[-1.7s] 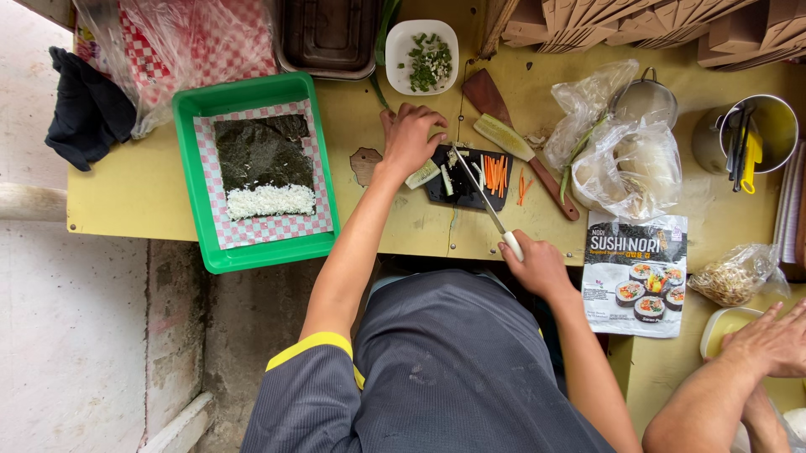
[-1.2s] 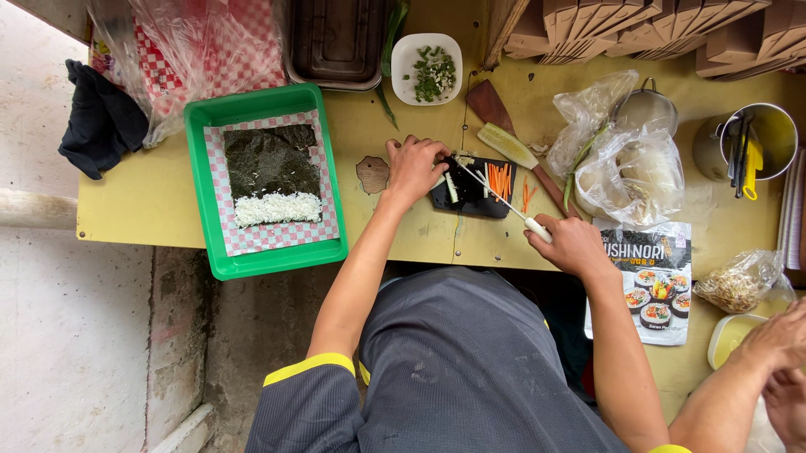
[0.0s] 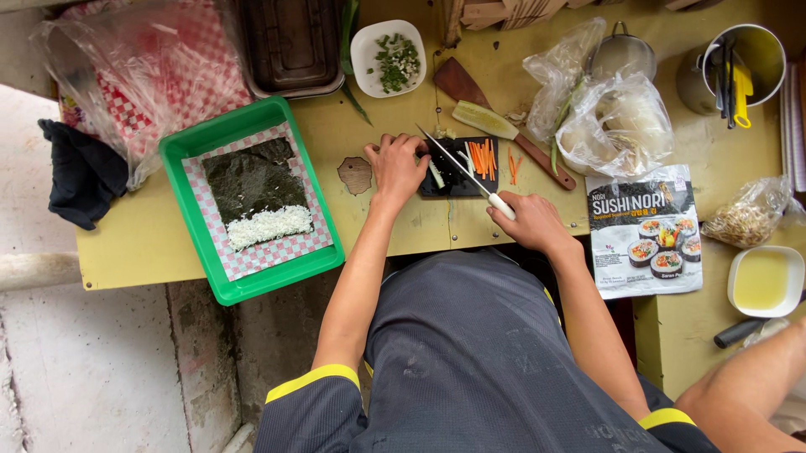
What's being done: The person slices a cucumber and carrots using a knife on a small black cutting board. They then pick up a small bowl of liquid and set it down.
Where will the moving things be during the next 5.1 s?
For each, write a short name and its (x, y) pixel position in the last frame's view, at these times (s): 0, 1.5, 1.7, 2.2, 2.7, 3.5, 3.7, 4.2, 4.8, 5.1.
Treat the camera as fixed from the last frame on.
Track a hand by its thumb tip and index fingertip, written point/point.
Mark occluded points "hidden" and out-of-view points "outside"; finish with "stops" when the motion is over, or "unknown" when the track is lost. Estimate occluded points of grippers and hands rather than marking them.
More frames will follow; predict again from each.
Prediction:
white-handled kitchen knife: (470, 176) (469, 172) (472, 171) (487, 180) (495, 194) (483, 186) (467, 182) (457, 185) stops
left hand: (427, 156)/(423, 149) (433, 165)/(437, 138) (452, 199)/(470, 158) (470, 202)/(470, 155) (439, 167)/(426, 137) (435, 189)/(425, 168) (439, 186)/(431, 169) (442, 182)/(433, 164) stops
right hand: (490, 211)/(498, 208) (479, 213)/(488, 215) (482, 209)/(486, 216) (496, 212)/(496, 225) (503, 223)/(502, 233) (488, 216)/(495, 226) (478, 217)/(485, 221) (471, 222)/(479, 224) (469, 227)/(482, 225) (469, 229)/(482, 228)

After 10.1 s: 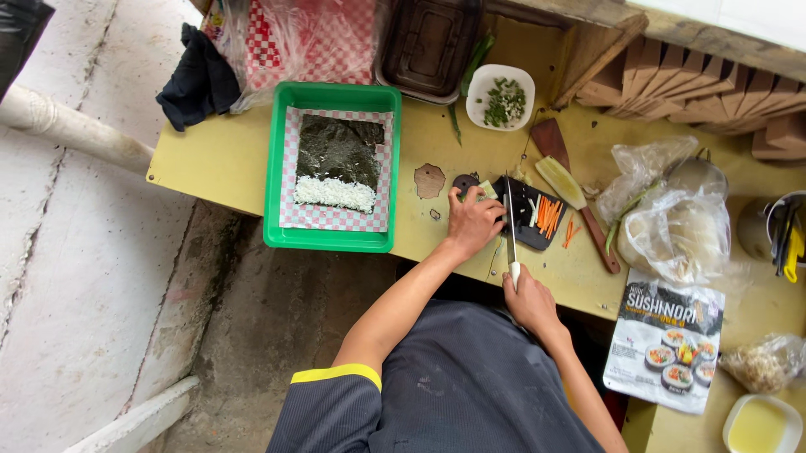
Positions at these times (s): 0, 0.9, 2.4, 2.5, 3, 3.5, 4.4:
white-handled kitchen knife: (511, 230) (509, 237) (520, 237) (524, 236) (521, 238) (523, 245) (545, 237)
left hand: (502, 225)/(502, 216) (499, 223)/(500, 214) (505, 223)/(508, 207) (506, 223)/(510, 205) (510, 225)/(515, 210) (512, 225)/(514, 210) (511, 221)/(515, 202)
right hand: (507, 276)/(516, 280) (506, 284)/(517, 285) (515, 281)/(524, 284) (517, 279)/(526, 283) (517, 281)/(519, 290) (520, 291)/(529, 288) (535, 281)/(540, 286)

